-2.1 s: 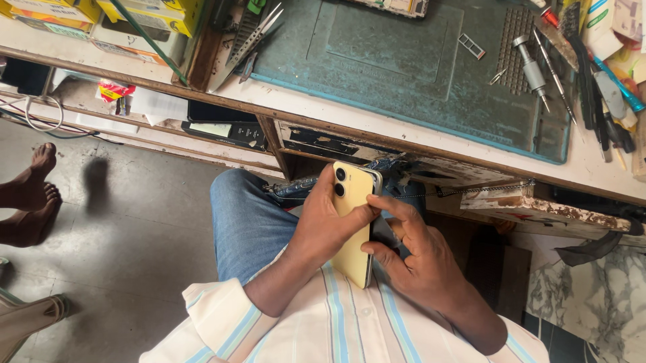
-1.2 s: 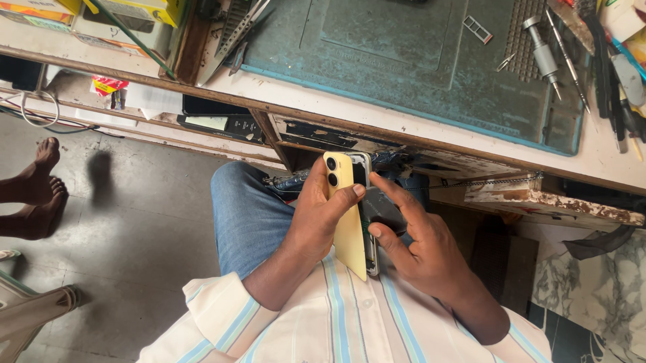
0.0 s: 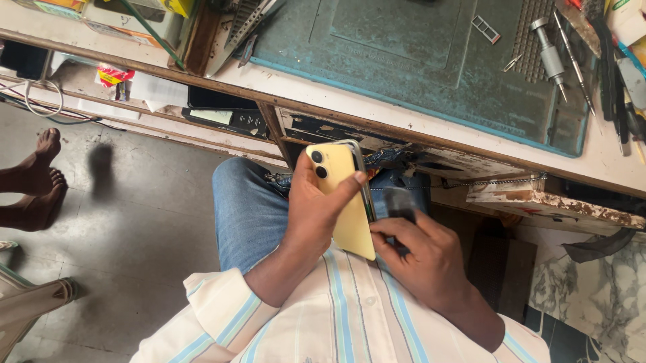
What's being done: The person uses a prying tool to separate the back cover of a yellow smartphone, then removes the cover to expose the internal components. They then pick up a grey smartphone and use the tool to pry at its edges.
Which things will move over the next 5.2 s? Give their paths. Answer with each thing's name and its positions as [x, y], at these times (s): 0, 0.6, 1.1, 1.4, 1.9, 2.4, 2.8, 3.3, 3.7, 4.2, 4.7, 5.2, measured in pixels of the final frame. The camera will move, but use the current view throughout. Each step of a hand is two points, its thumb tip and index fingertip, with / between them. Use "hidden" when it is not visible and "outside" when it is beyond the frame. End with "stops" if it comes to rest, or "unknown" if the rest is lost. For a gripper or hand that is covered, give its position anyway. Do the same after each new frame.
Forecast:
yellow phone back cover with grey inner side: [343, 202] [352, 207] [334, 215] [336, 223] [345, 230] [352, 236] [369, 240] [376, 246] [366, 238] [370, 236] [370, 246] [371, 249]
smartphone body with exposed internals: [363, 200] [351, 205] [330, 213] [332, 221] [337, 227] [335, 226] [349, 225] [356, 228] [340, 223] [344, 228] [354, 233] [360, 228]
thin flat metal prying card: [400, 210] [399, 196] [375, 221] hidden hidden hidden hidden hidden [394, 224] [400, 188] [401, 173] [412, 184]
left hand: [362, 175]/[339, 153] [306, 179]/[357, 158] [260, 189]/[343, 160] [271, 192]/[343, 173] [277, 195]/[348, 196] [279, 197]/[351, 202] [298, 195]/[363, 190] [307, 199]/[365, 196] [289, 201]/[357, 209] [299, 190]/[364, 162] [312, 179]/[370, 171] [324, 173]/[378, 170]
right hand: [374, 239]/[377, 224] [379, 230]/[378, 228] [359, 253]/[350, 248] [355, 259]/[347, 259] [360, 259]/[357, 264] [375, 266]/[367, 273] [385, 268]/[374, 274] [395, 276]/[381, 277] [383, 268]/[377, 267] [364, 201]/[371, 194] [370, 198]/[377, 197] [377, 206]/[386, 204]

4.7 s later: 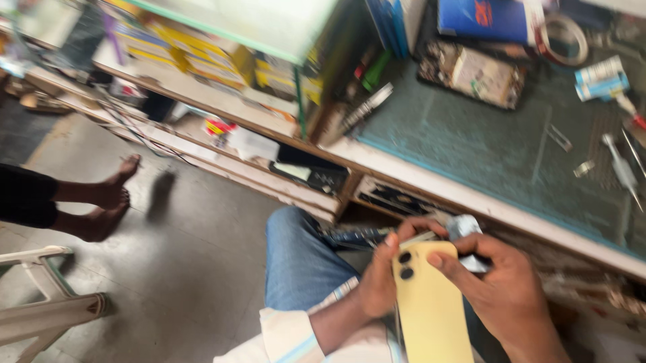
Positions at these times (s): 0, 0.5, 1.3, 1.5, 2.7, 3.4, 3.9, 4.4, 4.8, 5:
yellow phone back cover with grey inner side: [432, 306] [435, 309] [434, 309] [434, 309] [438, 316] [452, 316] [448, 313] [501, 335] outside outside
smartphone body with exposed internals: [424, 289] [427, 286] [429, 285] [429, 286] [433, 277] [415, 266] [415, 265] [395, 236] [363, 208] [352, 205]
thin flat metal prying card: [467, 240] [480, 251] [483, 255] [484, 258] [497, 287] [520, 275] [514, 271] [587, 318] outside hidden
left hand: [392, 233]/[439, 234] [399, 229]/[446, 233] [399, 226]/[446, 232] [401, 227]/[446, 233] [413, 228]/[449, 233] [380, 209]/[428, 212] [378, 213]/[437, 211] [347, 207]/[408, 180] [296, 187]/[359, 146] [284, 184]/[346, 141]
right hand: [436, 258]/[441, 259] [444, 267]/[451, 266] [448, 271]/[453, 271] [449, 273]/[454, 273] [449, 290]/[466, 285] [479, 291]/[489, 286] [473, 290]/[480, 281] [516, 340]/[530, 321] outside outside

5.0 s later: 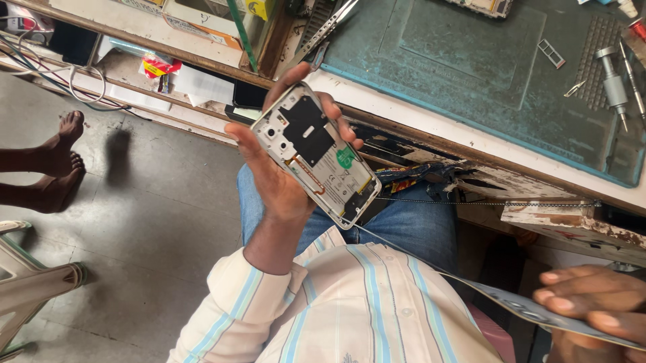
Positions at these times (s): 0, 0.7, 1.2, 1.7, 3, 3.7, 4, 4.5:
yellow phone back cover with grey inner side: [540, 314] [561, 264] [560, 240] [575, 237] [506, 222] [401, 228] [401, 234] [400, 237]
smartphone body with exposed internals: [316, 155] [323, 173] [340, 184] [390, 110] [430, 70] stops
thin flat metal prying card: hidden hidden hidden outside [645, 280] [508, 189] [479, 189] [627, 139]
left hand: [227, 134]/[305, 75] [235, 134]/[312, 88] [258, 136]/[337, 97] [313, 48]/[383, 20] [443, 216]/[435, 108] [403, 214]/[417, 161] [409, 222]/[420, 180] [413, 227]/[422, 180]
right hand: [577, 332]/[592, 312] [602, 272]/[609, 253] [601, 263]/[599, 252] [605, 255]/[630, 259] [475, 246]/[496, 242] [430, 223]/[445, 193] [430, 213]/[433, 202] [522, 169]/[523, 168]

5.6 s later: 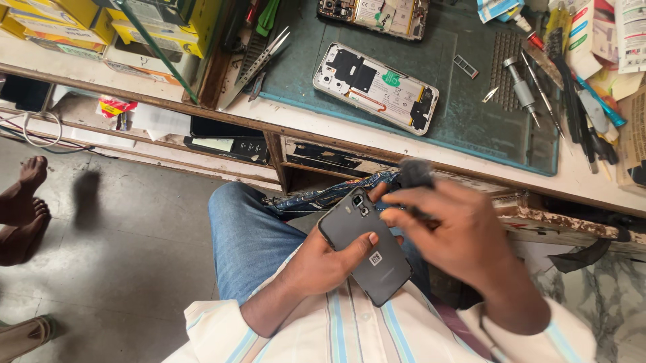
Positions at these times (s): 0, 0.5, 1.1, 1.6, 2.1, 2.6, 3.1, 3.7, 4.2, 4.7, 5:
yellow phone back cover with grey inner side: [365, 246] [368, 251] [353, 243] [350, 239] [336, 224] [337, 225] [345, 232] [352, 238] [350, 237] [307, 264] [312, 270]
thin flat metal prying card: [418, 182] [449, 137] [523, 91] [631, 103] [550, 142] stops
left hand: [373, 238]/[380, 193] [375, 244]/[389, 202] [361, 231]/[371, 191] [358, 225]/[367, 185] [341, 210]/[348, 174] [340, 208]/[349, 175] [353, 220]/[356, 189] [363, 230]/[369, 223] [363, 225]/[374, 193] [321, 251]/[358, 226] [331, 250]/[346, 238]
right hand: [391, 218]/[393, 198] [425, 161]/[433, 159] [484, 111]/[495, 124] [569, 127]/[588, 138] [553, 163]/[543, 159] [413, 213]/[399, 208] [378, 209]/[374, 188] [368, 168]/[374, 163] [372, 166]/[362, 167] [394, 202]/[385, 219] [356, 234]/[360, 214]

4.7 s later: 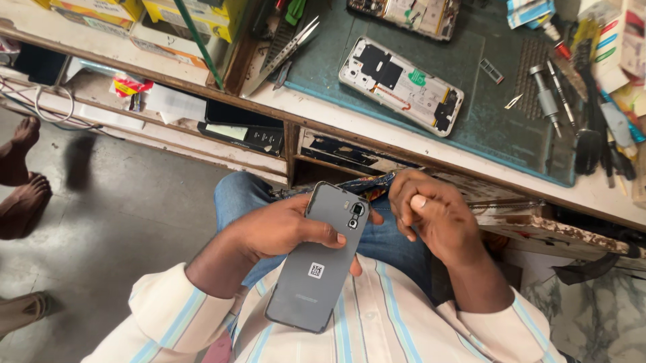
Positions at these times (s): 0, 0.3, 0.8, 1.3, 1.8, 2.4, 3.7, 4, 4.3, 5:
yellow phone back cover with grey inner side: [319, 257] [321, 264] [329, 276] [330, 272] [332, 274] [332, 277] [314, 227] [306, 220] [300, 219] [336, 215]
left hand: [335, 246]/[372, 222] [342, 245]/[356, 234] [350, 259]/[384, 225] [344, 254]/[377, 229] [346, 256]/[382, 233] [356, 256]/[362, 253] [247, 175]/[348, 186] [237, 181]/[330, 179] [222, 192]/[324, 178] [295, 189]/[310, 188]
right hand: [414, 201]/[402, 217] [369, 230]/[374, 210] [392, 182]/[400, 176] [400, 192]/[384, 184] [381, 201]/[367, 198] [364, 212]/[370, 203] [402, 217]/[399, 237] [378, 230]/[374, 246] [362, 235]/[360, 234] [349, 234]/[344, 233]

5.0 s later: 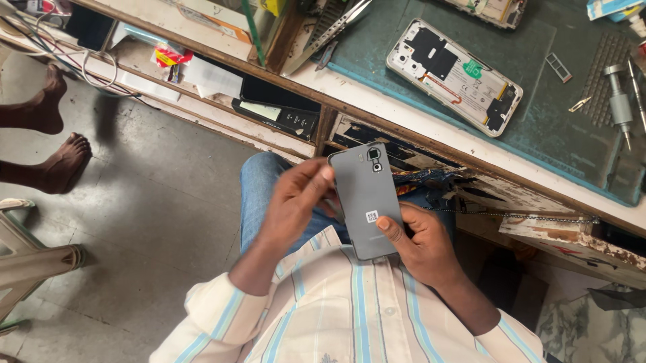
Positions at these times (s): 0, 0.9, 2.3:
yellow phone back cover with grey inner side: [367, 202] [361, 205] [353, 206]
left hand: [329, 170]/[342, 172] [327, 192]/[323, 195] [306, 180]/[303, 183]
right hand: [379, 222]/[373, 222] [369, 227]/[382, 232] [363, 224]/[368, 228]

